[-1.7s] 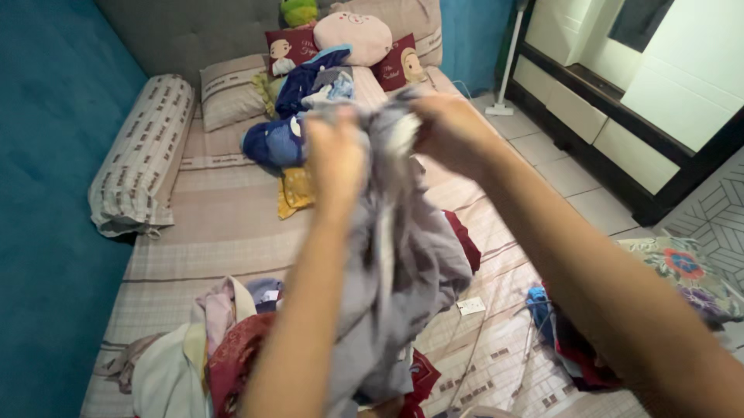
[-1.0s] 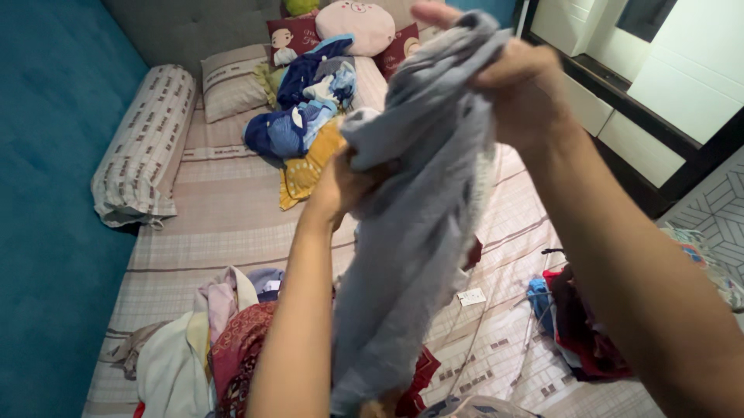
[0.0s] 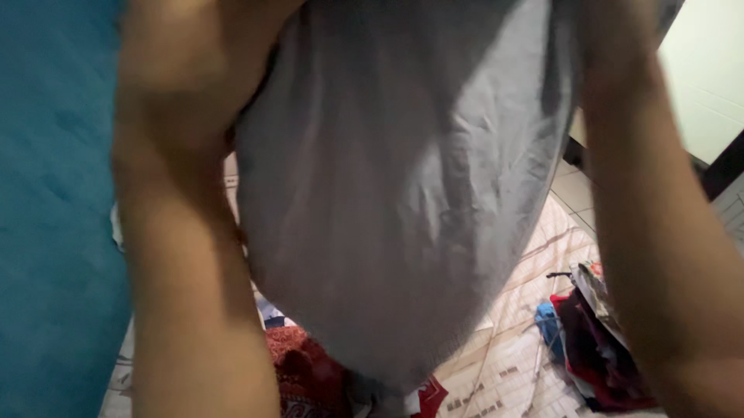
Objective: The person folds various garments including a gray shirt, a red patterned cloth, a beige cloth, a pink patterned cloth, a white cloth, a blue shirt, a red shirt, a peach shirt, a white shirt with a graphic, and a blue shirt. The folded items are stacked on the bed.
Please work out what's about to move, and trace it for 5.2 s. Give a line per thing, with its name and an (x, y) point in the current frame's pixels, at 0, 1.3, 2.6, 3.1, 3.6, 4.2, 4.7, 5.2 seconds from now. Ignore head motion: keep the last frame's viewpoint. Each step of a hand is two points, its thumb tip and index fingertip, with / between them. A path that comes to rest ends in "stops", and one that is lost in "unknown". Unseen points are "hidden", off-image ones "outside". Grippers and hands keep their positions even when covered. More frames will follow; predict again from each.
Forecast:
gray garment with lace trim: (401, 186) (435, 303) (451, 301) (432, 308) (431, 323) (427, 294) (369, 280) (412, 287)
left hand: outside (380, 238)/(394, 241) (374, 241)/(396, 250) (397, 291)/(421, 295) (384, 272)/(405, 274) (325, 248)/(336, 247) (365, 319)/(385, 328) (351, 277)/(375, 278)
right hand: outside (435, 185)/(449, 171) (462, 245)/(447, 250) (457, 223)/(448, 229) (443, 208)/(417, 214) (450, 252)/(430, 240) (406, 230)/(388, 222) (442, 263)/(434, 242)

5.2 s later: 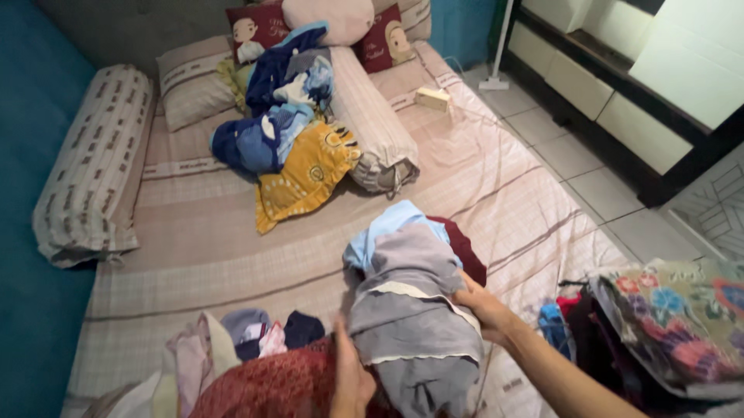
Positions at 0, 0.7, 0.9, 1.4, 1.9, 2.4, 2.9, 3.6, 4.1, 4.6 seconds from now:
gray garment with lace trim: (413, 319) (401, 231) (399, 236) (402, 247) (428, 281) stops
red patterned fringed mat: (279, 385) (279, 385) (279, 385) (279, 385) outside outside outside outside outside (421, 391)
left hand: (339, 319)/(367, 309) (416, 272)/(399, 242) (416, 271)/(399, 243) (271, 395)/(223, 387) outside outside/(266, 414) outside outside outside outside
right hand: (449, 299)/(437, 266) (428, 268)/(414, 232) (430, 272)/(416, 235) (440, 282)/(436, 240) (385, 416)/(375, 409) outside/(330, 398) outside (451, 363)/(431, 317) (483, 354)/(470, 364) (569, 256)/(550, 277)

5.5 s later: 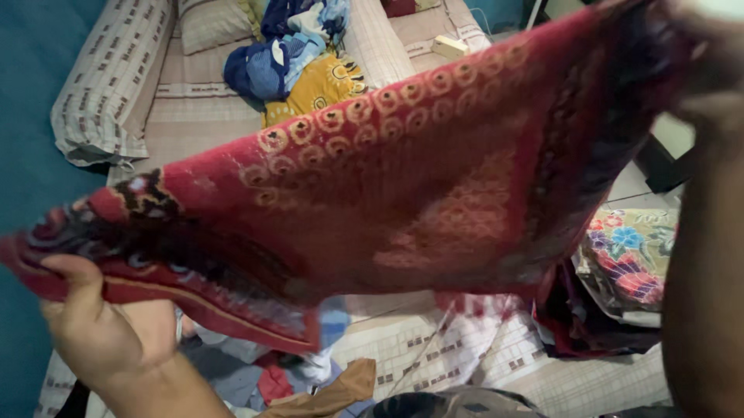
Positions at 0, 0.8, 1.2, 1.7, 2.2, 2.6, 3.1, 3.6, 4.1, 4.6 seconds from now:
red patterned fringed mat: (389, 186) (355, 214) (348, 201) (399, 215) (366, 269) (338, 230) (386, 161) (373, 15) (413, 187) (401, 199)
left hand: (67, 254)/(85, 224) (74, 245)/(69, 242) (106, 196)/(92, 191) (415, 161)/(372, 124) (329, 189)/(328, 171) (190, 196)/(176, 169) (289, 147)/(234, 92) (282, 46)/(256, 20) (353, 183)/(347, 187) (353, 206)/(347, 203)
right hand: (636, 28)/(626, 27) (566, 65)/(560, 51) (561, 57)/(557, 64) (393, 130)/(399, 134) (409, 235)/(387, 211) (440, 179)/(439, 168) (485, 24)/(487, 12) outside (468, 123)/(474, 111) (442, 194)/(445, 186)

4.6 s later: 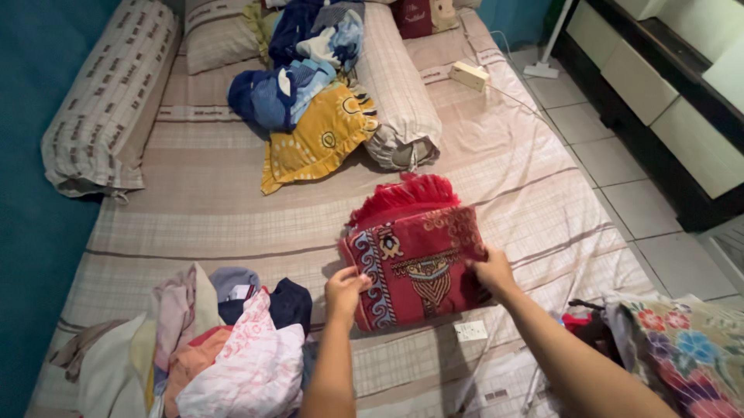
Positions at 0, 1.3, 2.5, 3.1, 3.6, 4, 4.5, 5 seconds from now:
beige underwear: hidden outside outside outside (477, 401) outside (444, 413) outside
left hand: (362, 269)/(355, 263) outside outside/(289, 417) outside outside/(419, 406) (390, 385)/(370, 389) (414, 337)/(413, 343) (360, 387)/(395, 358)
right hand: (465, 259)/(468, 249) (413, 361)/(408, 324) (378, 388)/(374, 381) outside (523, 366)/(517, 349) (579, 339)/(570, 327) (444, 349)/(437, 345) (438, 355)/(425, 296)

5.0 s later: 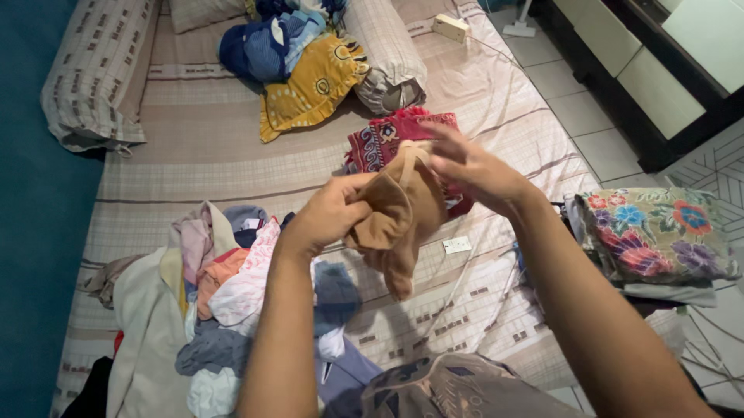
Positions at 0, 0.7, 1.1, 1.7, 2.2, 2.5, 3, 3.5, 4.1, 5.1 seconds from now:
beige underwear: (398, 215) (388, 200) (399, 181) (407, 219) (410, 219) (414, 153) (393, 150) (399, 151) stops
pink patterned shirt with red collar: (244, 282) (244, 282) (244, 282) (244, 282) (244, 282) (244, 282) (244, 282) (254, 274) (319, 239) (387, 257)
left hand: (374, 211)/(398, 188) (387, 175)/(376, 141) (400, 243)/(401, 216) (393, 202)/(403, 170) (331, 198)/(354, 202) (307, 246)/(318, 243) (263, 288)/(265, 285) (256, 298)/(252, 303) (304, 204)/(309, 189) (360, 227)/(345, 221)
right hand: (429, 170)/(417, 146) (397, 187)/(374, 154) (399, 116)/(401, 82) (465, 149)/(402, 171) (411, 217)/(400, 208) (416, 152)/(412, 144) (404, 173)/(410, 160) (381, 204)/(377, 200) (331, 247)/(325, 226) (399, 242)/(400, 235)

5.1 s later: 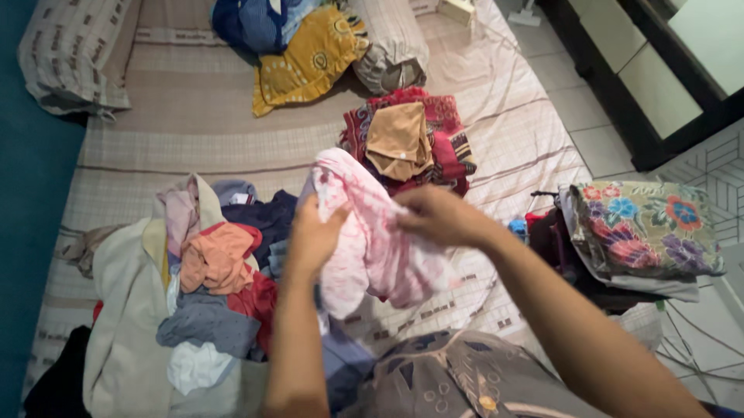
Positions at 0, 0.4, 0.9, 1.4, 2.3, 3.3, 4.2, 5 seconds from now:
pink patterned shirt with red collar: (374, 238) (380, 259) (437, 226) (425, 205) (402, 198) (413, 195) (413, 221) (460, 223)
left hand: (349, 208)/(334, 201) (310, 239)/(289, 212) (426, 272)/(385, 163) (361, 181)/(353, 170) (361, 149)/(362, 137) (391, 123)/(378, 138) (368, 171)/(371, 132) (434, 190)/(431, 164)
right hand: (388, 224)/(389, 217) (407, 202)/(403, 211) (420, 160)/(416, 180) (495, 124)/(483, 130) (461, 144)/(447, 144) (452, 135)/(450, 142) (434, 151)/(420, 146) (443, 153)/(433, 153)

